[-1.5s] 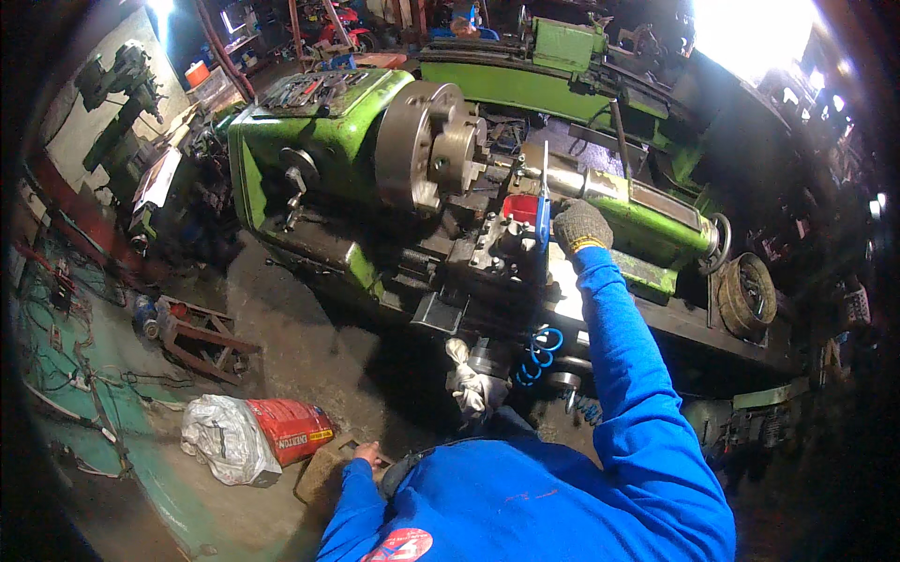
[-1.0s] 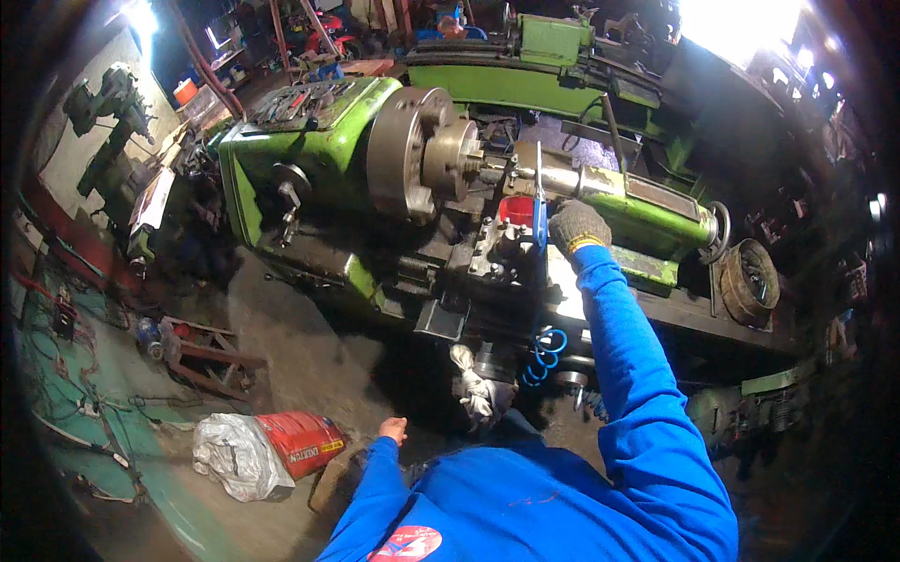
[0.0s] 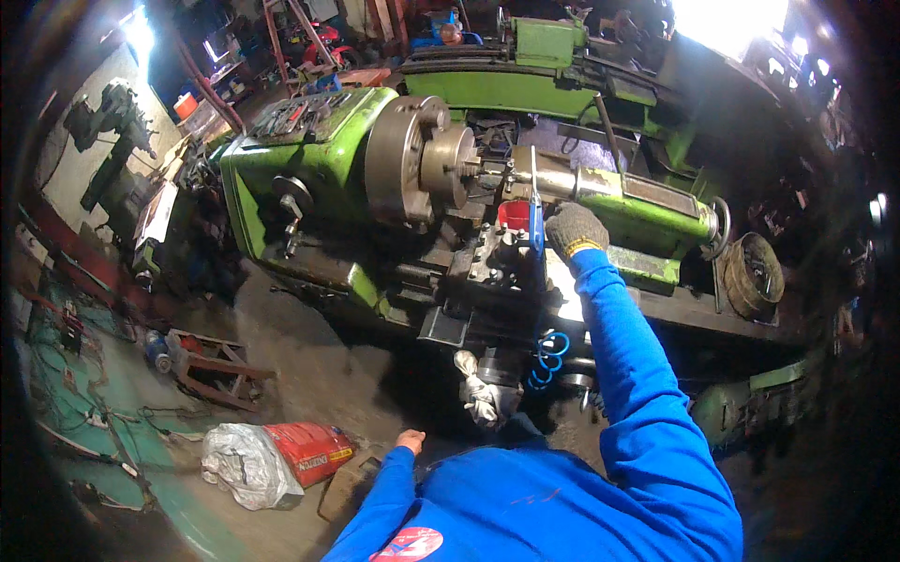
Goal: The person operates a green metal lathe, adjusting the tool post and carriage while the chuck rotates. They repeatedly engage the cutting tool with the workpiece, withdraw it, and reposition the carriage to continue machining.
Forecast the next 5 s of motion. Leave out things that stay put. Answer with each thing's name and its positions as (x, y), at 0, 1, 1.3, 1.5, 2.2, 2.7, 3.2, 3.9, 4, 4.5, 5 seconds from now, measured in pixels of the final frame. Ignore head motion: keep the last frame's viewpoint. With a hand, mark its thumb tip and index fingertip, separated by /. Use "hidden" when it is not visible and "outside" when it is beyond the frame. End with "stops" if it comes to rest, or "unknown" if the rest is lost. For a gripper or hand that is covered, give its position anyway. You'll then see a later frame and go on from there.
left hand: (425, 431)/(422, 435) (414, 449)/(410, 452) (416, 440)/(416, 447) (425, 439)/(423, 443) (402, 430)/(401, 437) (354, 317)/(363, 329) (384, 312)/(384, 313) (401, 362)/(390, 343) (404, 352)/(393, 342) (336, 356)/(360, 351) (343, 334)/(403, 339)
right hand: (555, 221)/(560, 221) (554, 221)/(563, 219) (556, 219)/(561, 219) (553, 220)/(560, 220) (556, 218)/(560, 218) (579, 222)/(587, 221) (579, 221)/(587, 222) (580, 214)/(589, 209) (597, 220)/(604, 212) (608, 214)/(613, 203) (615, 217)/(615, 204)

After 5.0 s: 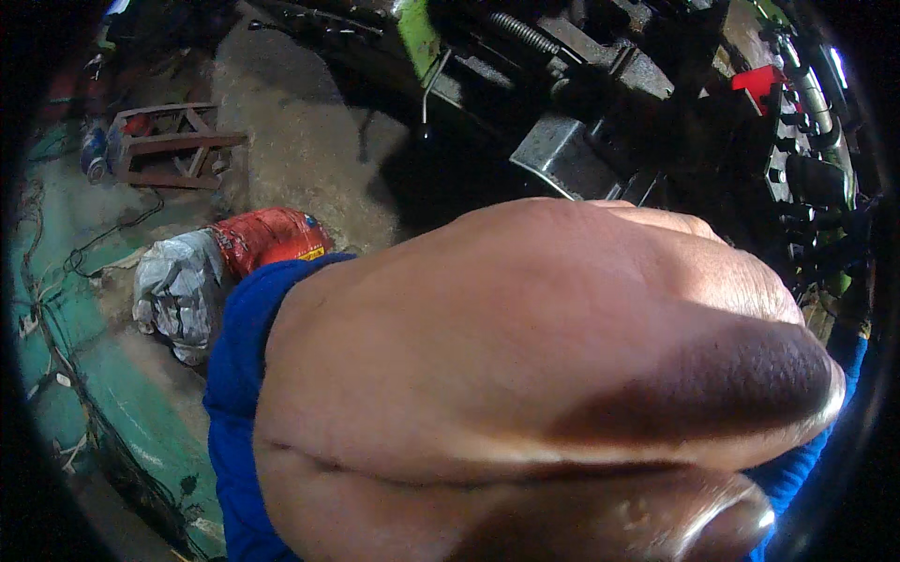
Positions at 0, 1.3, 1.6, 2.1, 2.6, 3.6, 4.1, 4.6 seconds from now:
right hand: (849, 227)/(851, 208) (842, 196)/(831, 188) (845, 202)/(834, 194) (848, 246)/(847, 235) (663, 398)/(662, 395) (627, 390)/(624, 391) (592, 418)/(596, 409) (830, 202)/(830, 194)

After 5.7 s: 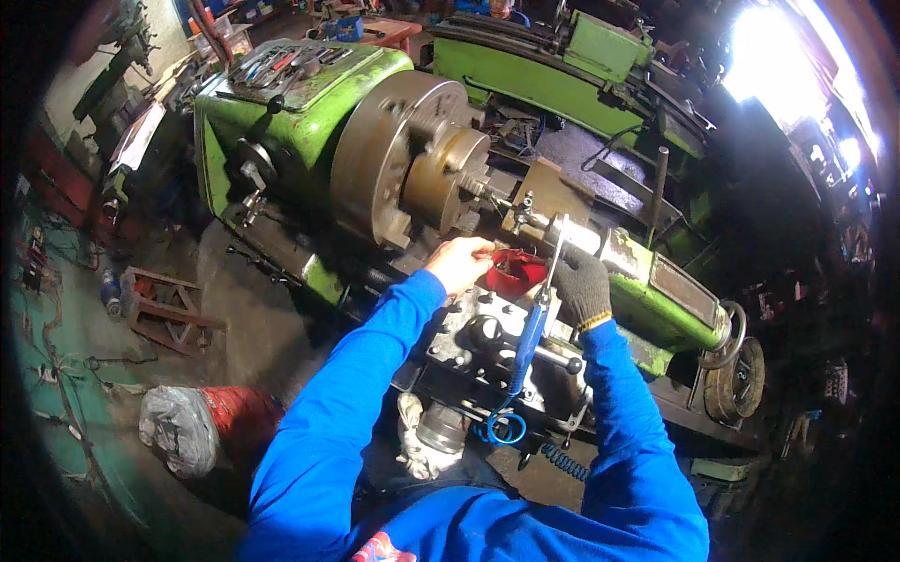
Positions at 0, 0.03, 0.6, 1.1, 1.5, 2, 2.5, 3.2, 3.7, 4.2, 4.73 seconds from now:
bent metal control lever with black knob: (340, 301) (340, 301) (340, 301) (340, 301) (340, 301) (340, 301) (340, 301) (324, 317) (331, 311) stops
small red-handled brush: (506, 257) (507, 258) (517, 264) (590, 261) (501, 196) (503, 200) (510, 163) (493, 196) (496, 205) (532, 200) (510, 179)
left hand: (486, 264)/(488, 248) (490, 264)/(492, 247) (487, 266)/(491, 251) (421, 290)/(420, 270) (339, 379)/(337, 370) (348, 408)/(343, 399) (340, 426)/(335, 419) (344, 371)/(333, 368) (343, 341)/(331, 345) (340, 356)/(329, 360) (346, 347)/(334, 351)
right hand: (553, 262)/(550, 254) (555, 264)/(553, 257) (535, 278)/(538, 269) (611, 260)/(610, 257) (518, 185)/(520, 182) (509, 190)/(518, 185) (521, 167)/(525, 168) (498, 218)/(494, 198) (501, 238)/(508, 224) (538, 183)/(538, 182) (514, 165)/(517, 173)

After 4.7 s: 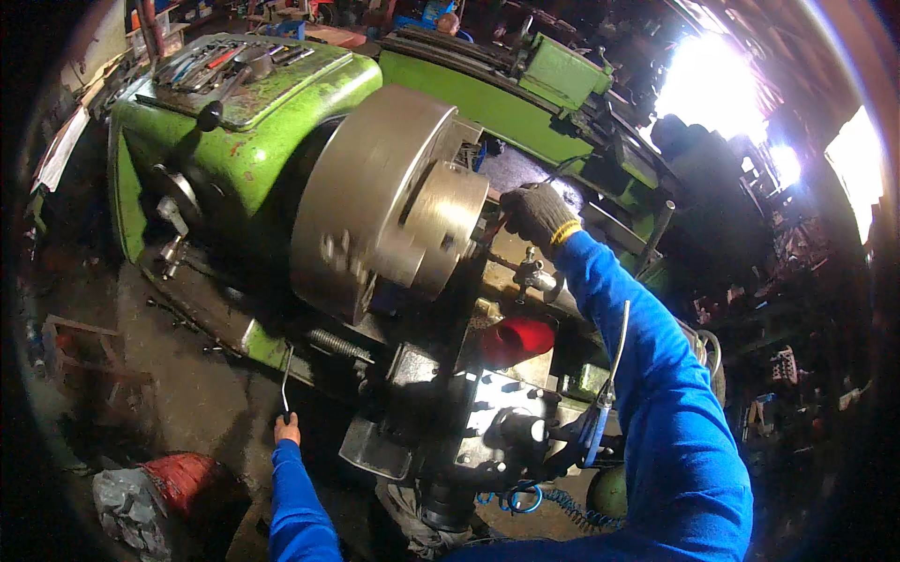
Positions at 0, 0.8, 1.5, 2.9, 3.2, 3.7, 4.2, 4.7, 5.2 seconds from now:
bent metal control lever with black knob: (285, 384) (284, 379) (283, 369) (285, 385) (285, 386) (285, 382) (285, 376) (282, 366) (280, 377)
small red-handled brush: (498, 226) (508, 270) (495, 213) (510, 252) (512, 266) (498, 260) (500, 247) (501, 237) (589, 286)
left hand: (296, 411)/(281, 414) (279, 383)/(286, 396) (277, 360)/(288, 374) (306, 431)/(287, 420) (304, 435)/(285, 426) (292, 415)/(272, 412) (291, 397)/(278, 400) (270, 356)/(285, 375) (272, 412)/(263, 413)
right hand: (506, 212)/(506, 220) (516, 307)/(515, 281) (506, 216)/(510, 223) (523, 235)/(521, 231) (522, 252)/(522, 247) (517, 294)/(519, 281) (501, 303)/(497, 287) (520, 218)/(521, 219) (617, 295)/(610, 291)

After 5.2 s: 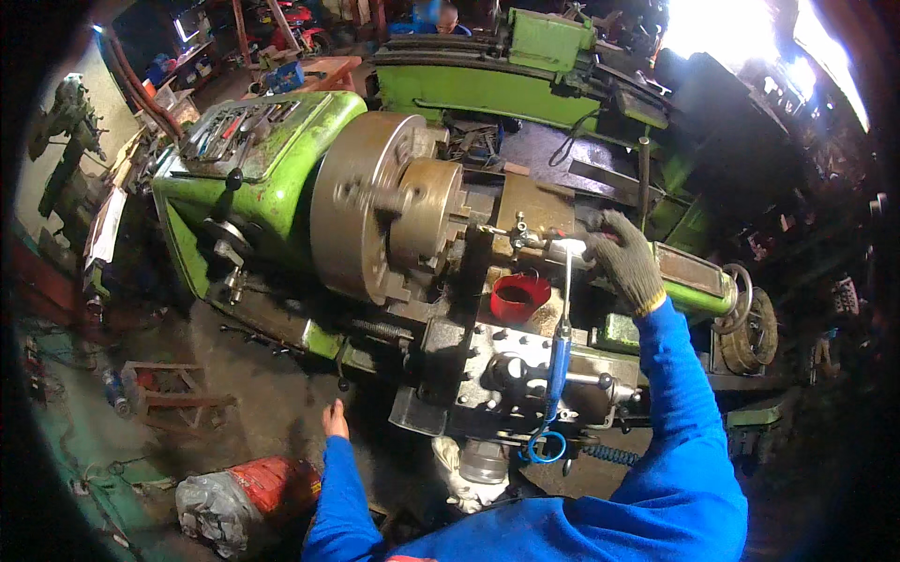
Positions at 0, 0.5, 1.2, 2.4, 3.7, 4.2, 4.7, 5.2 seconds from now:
small red-handled brush: (562, 236) (545, 284) (526, 289) (491, 210) (496, 225) (573, 275) (578, 278) hidden
left hand: (336, 399)/(331, 403) (383, 524)/(375, 525) (370, 539)/(362, 538) (391, 544)/(385, 545) (395, 549)/(388, 552) (384, 531)/(379, 530) (362, 521)/(360, 521) (341, 482)/(343, 483)
right hand: (590, 239)/(587, 236) (574, 294)/(570, 280) (545, 299)/(537, 290) (530, 202)/(525, 200) (519, 212)/(520, 203) (599, 267)/(598, 264) (589, 281)/(591, 271) (573, 316)/(574, 300)

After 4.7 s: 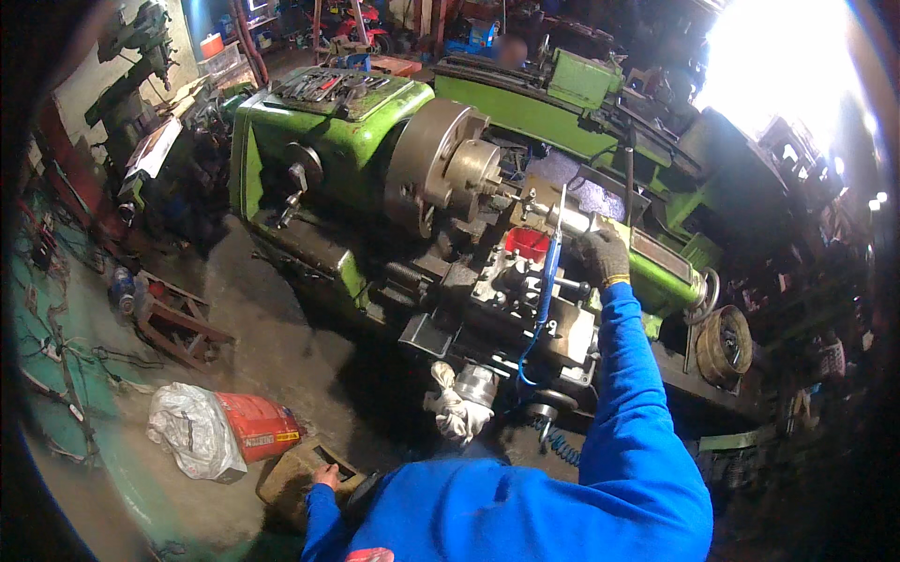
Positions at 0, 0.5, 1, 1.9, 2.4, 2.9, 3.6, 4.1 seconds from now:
left hand: (332, 466)/(329, 468) (324, 419)/(324, 424) (386, 415)/(382, 416) (374, 415)/(371, 419) stops
right hand: (576, 245)/(579, 240) (561, 258)/(563, 251) (559, 260)/(560, 260) stops

